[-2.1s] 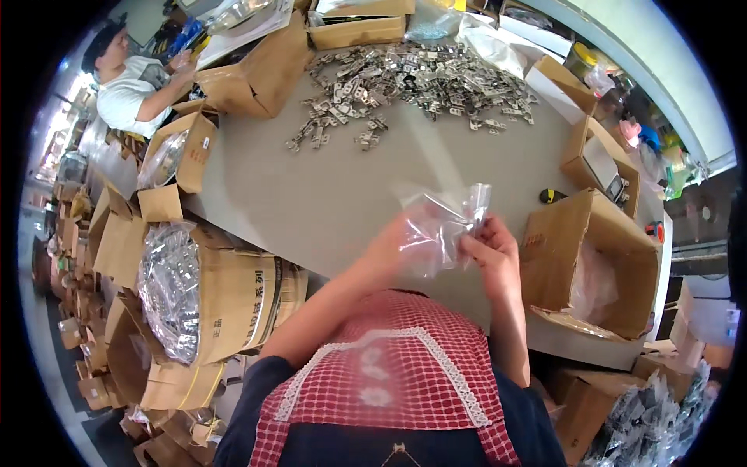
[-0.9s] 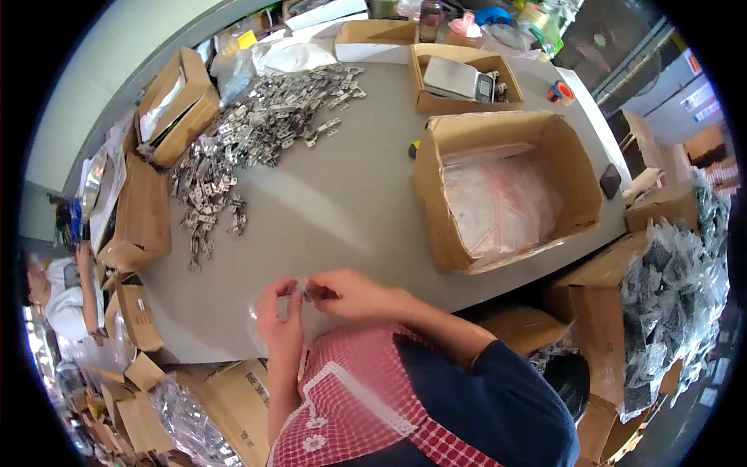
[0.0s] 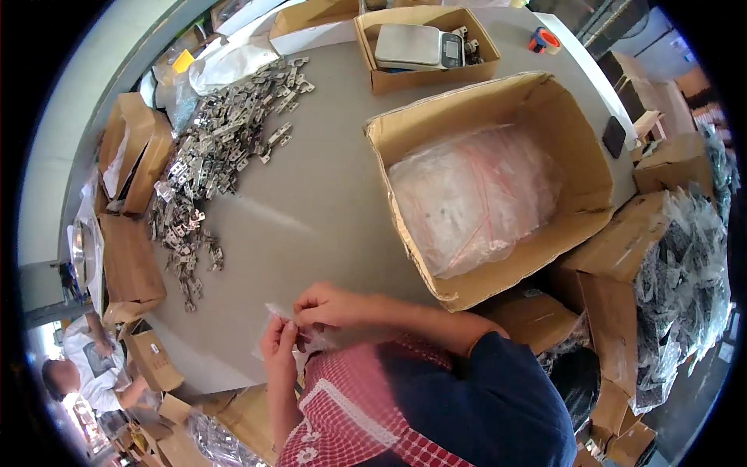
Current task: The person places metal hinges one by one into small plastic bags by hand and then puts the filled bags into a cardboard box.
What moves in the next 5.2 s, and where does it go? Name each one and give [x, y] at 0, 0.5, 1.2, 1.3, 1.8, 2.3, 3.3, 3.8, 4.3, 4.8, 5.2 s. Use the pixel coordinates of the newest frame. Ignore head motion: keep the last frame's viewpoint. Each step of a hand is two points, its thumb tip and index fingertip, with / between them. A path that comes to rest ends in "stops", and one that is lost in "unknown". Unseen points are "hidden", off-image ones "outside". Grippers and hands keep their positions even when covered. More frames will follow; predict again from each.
small clear plastic bag: [292, 333] [257, 293] [257, 302] [265, 288] [277, 271] [277, 267] [261, 275] [264, 278] [270, 283] [279, 277] [279, 278]
metal hinge: [274, 141] [274, 141] [281, 152] [287, 169] [299, 305] [287, 274] [245, 273] [246, 276] [247, 284] [255, 279] [257, 276]
metal hinge: hidden hidden hidden hidden hidden hidden [257, 169] [309, 299] [289, 277] [273, 279] [273, 277]
left hand: [290, 319]/[298, 330] [295, 318]/[287, 319] [247, 312]/[242, 305] [255, 306]/[251, 302] [279, 300]/[276, 295] [309, 296]/[297, 285] [282, 312]/[264, 303] [293, 309]/[282, 307] [305, 309]/[296, 311] [301, 308]/[293, 308] [299, 310]/[290, 310]
right hand: [300, 324]/[308, 328] [294, 307]/[273, 297] [300, 154]/[301, 142] [303, 179]/[310, 170] [318, 305]/[327, 290] [313, 291]/[312, 283] [265, 169]/[272, 175] [316, 283]/[323, 288] [311, 281]/[314, 285] [276, 219]/[283, 220] [272, 141]/[282, 144]

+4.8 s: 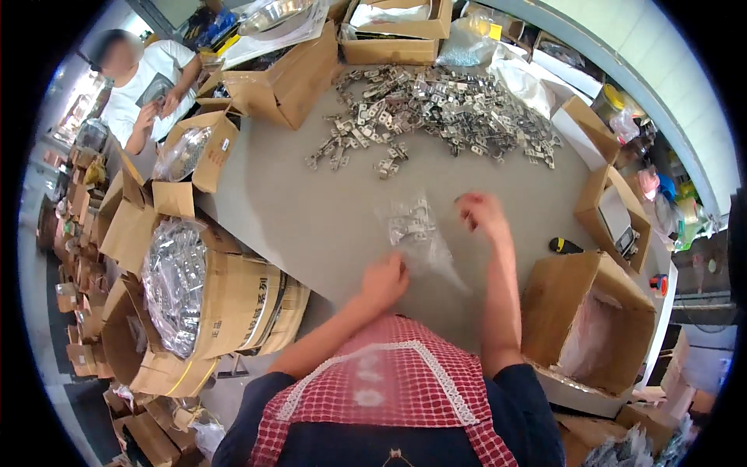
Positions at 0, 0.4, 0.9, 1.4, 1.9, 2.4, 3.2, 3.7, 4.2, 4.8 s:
metal hinge: hidden [500, 165] [483, 223] [471, 253] [427, 282] [425, 261] [427, 271] [422, 252] [418, 246] [417, 256]
left hand: [406, 271]/[401, 264] [401, 270]/[394, 262] [397, 265]/[391, 260] [395, 271]/[387, 265] [404, 277]/[397, 272] [402, 279]/[397, 272] [408, 283]/[404, 277] [405, 285]/[399, 279] [404, 276]/[405, 280] [406, 283]/[405, 287]
right hand: [464, 206]/[462, 211] [499, 159]/[499, 167] [486, 240]/[490, 240] [458, 264]/[471, 274] [425, 297]/[436, 296] [410, 283]/[424, 284] [419, 293]/[432, 291] [421, 292]/[414, 274] [419, 290]/[411, 294] [415, 279]/[415, 285]

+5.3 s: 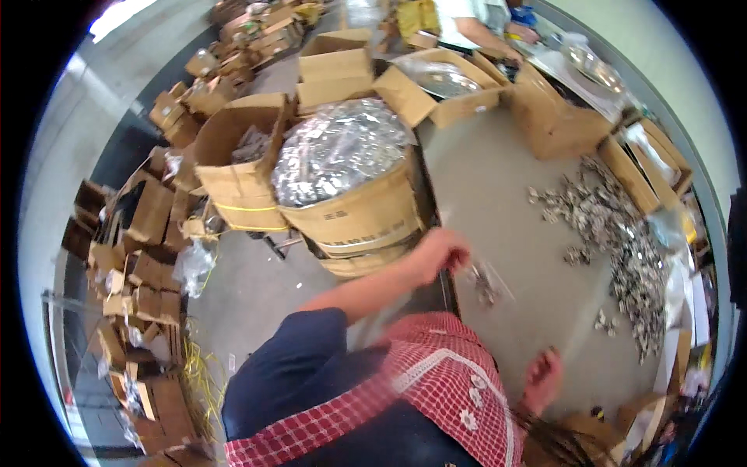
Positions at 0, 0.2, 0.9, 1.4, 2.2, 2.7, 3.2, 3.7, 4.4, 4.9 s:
small clear plastic bag: [486, 280] [352, 157] hidden hidden hidden hidden hidden hidden hidden hidden
small clear plastic bag: hidden hidden hidden [550, 381] [542, 305] [535, 314] [528, 330] [530, 302] [537, 251] [544, 278]
metal hinge: [606, 323] [606, 323] [606, 323] [606, 323] [606, 323] [606, 323] [606, 323] [606, 323] [604, 320] [532, 318]
left hand: [463, 247]/[461, 255] [313, 144]/[321, 149] [452, 213]/[455, 212] [538, 336]/[550, 315] [544, 318]/[554, 315] [532, 314]/[536, 303] [532, 346]/[521, 350] [522, 339]/[522, 329] [510, 271]/[507, 263] [515, 294]/[514, 286]
right hand: [549, 355]/[550, 355] [593, 408]/[600, 402] [620, 410]/[626, 402] [585, 393]/[591, 386] [544, 352]/[537, 337] [538, 356]/[535, 358] [535, 355]/[529, 360] [537, 340]/[544, 325] [600, 330]/[602, 331] [538, 327]/[530, 334]

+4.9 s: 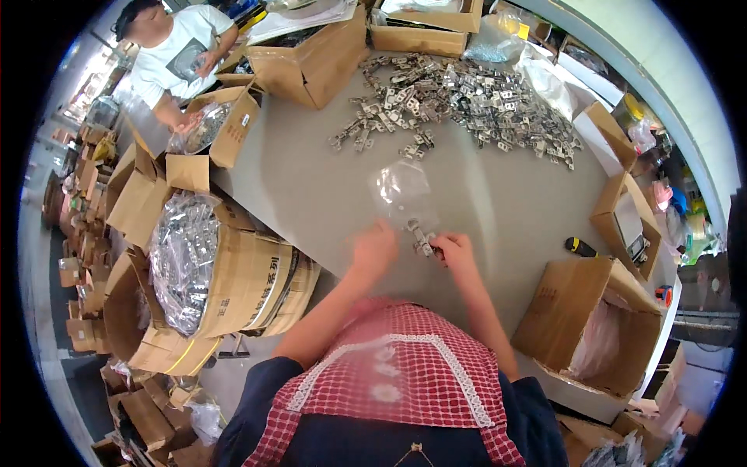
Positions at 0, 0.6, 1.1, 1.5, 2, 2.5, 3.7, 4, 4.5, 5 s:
small clear plastic bag: [403, 196] [387, 210] [369, 206] [374, 212] [375, 218] [375, 219] [377, 211] [374, 215] stops
metal hinge: [421, 238] [394, 212] [376, 206] stops
metal hinge: hidden hidden [426, 132] [433, 197] [428, 239] [419, 258] [382, 214] stops
metal hinge: hidden hidden hidden hidden hidden hidden hidden [361, 136] [440, 230] [407, 260]
left hand: [391, 232]/[384, 227] [393, 244]/[387, 234] [370, 234]/[362, 227] [365, 245]/[356, 242] [378, 255]/[368, 249] [366, 255]/[357, 252] [381, 259]/[373, 254] [381, 262]/[373, 256] [376, 261]/[369, 256] [384, 261]/[377, 258]
right hand: [434, 240]/[433, 251] [403, 233]/[407, 244] [427, 144]/[429, 132] [447, 189]/[443, 187] [435, 234]/[443, 225] [435, 258]/[437, 259] [410, 141]/[412, 142] [354, 151]/[366, 151] [454, 236]/[464, 234] [417, 271]/[426, 268]

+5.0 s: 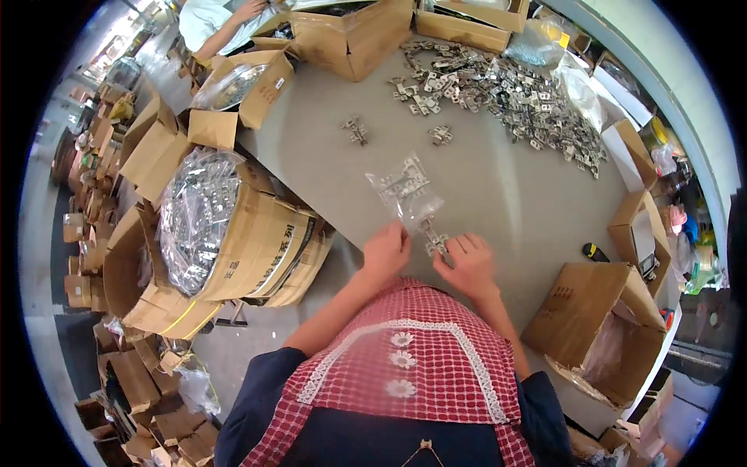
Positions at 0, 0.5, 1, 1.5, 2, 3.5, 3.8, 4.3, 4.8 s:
small clear plastic bag: [405, 194] [406, 201] [407, 198] [407, 204] [408, 212] hidden hidden hidden hidden
small clear plastic bag: hidden hidden hidden hidden hidden hidden [612, 311] [549, 304] [484, 270]
metal hinge: [404, 181] [405, 186] [405, 183] [400, 185] [398, 196] hidden hidden hidden hidden
metal hinge: [410, 190] [411, 196] [410, 195] [406, 197] [406, 208] hidden hidden hidden hidden
metal hinge: [434, 239] [433, 240] [422, 212] [413, 209] [413, 219] hidden hidden hidden hidden
left hand: [408, 240]/[401, 235] [409, 247]/[403, 242] [409, 247]/[402, 242] [405, 244]/[404, 247] [404, 254]/[405, 258] [279, 201]/[285, 199] [368, 207]/[371, 202] [518, 291]/[535, 250] [475, 244]/[482, 241]
right hand: [443, 252]/[452, 250] [430, 253]/[439, 252] [423, 248]/[419, 238] [434, 253]/[433, 244] [412, 250]/[411, 256] [579, 312]/[578, 307] [622, 298]/[619, 299] [560, 291]/[562, 277] [519, 286]/[513, 271]

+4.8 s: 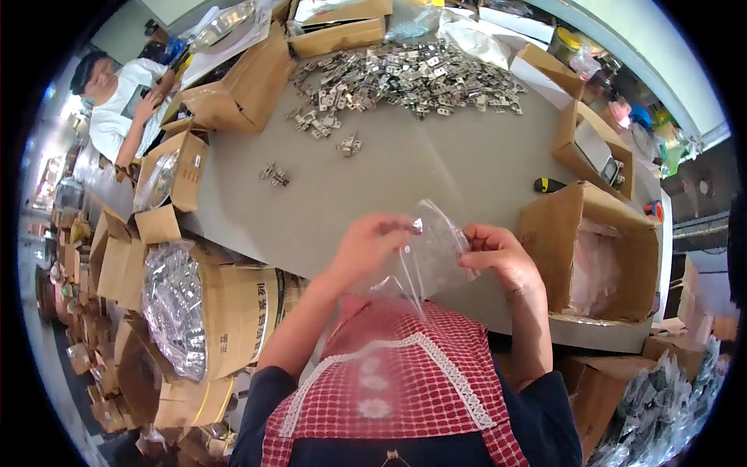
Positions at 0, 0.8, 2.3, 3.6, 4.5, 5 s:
small clear plastic bag: [426, 257] [382, 241] [253, 235] [390, 178] [394, 183] [397, 184]
metal hinge: [274, 175] [274, 175] [275, 170] [402, 180] stops
left hand: [406, 237]/[413, 230] [426, 252]/[415, 258] [265, 263]/[260, 263] [399, 222]/[392, 217] [392, 227]/[384, 224] [386, 229]/[377, 227]
right hand: [465, 257]/[456, 244] [420, 267]/[419, 264] [284, 185]/[284, 175] [431, 186]/[435, 195] [456, 187]/[461, 194] [432, 217]/[441, 224]

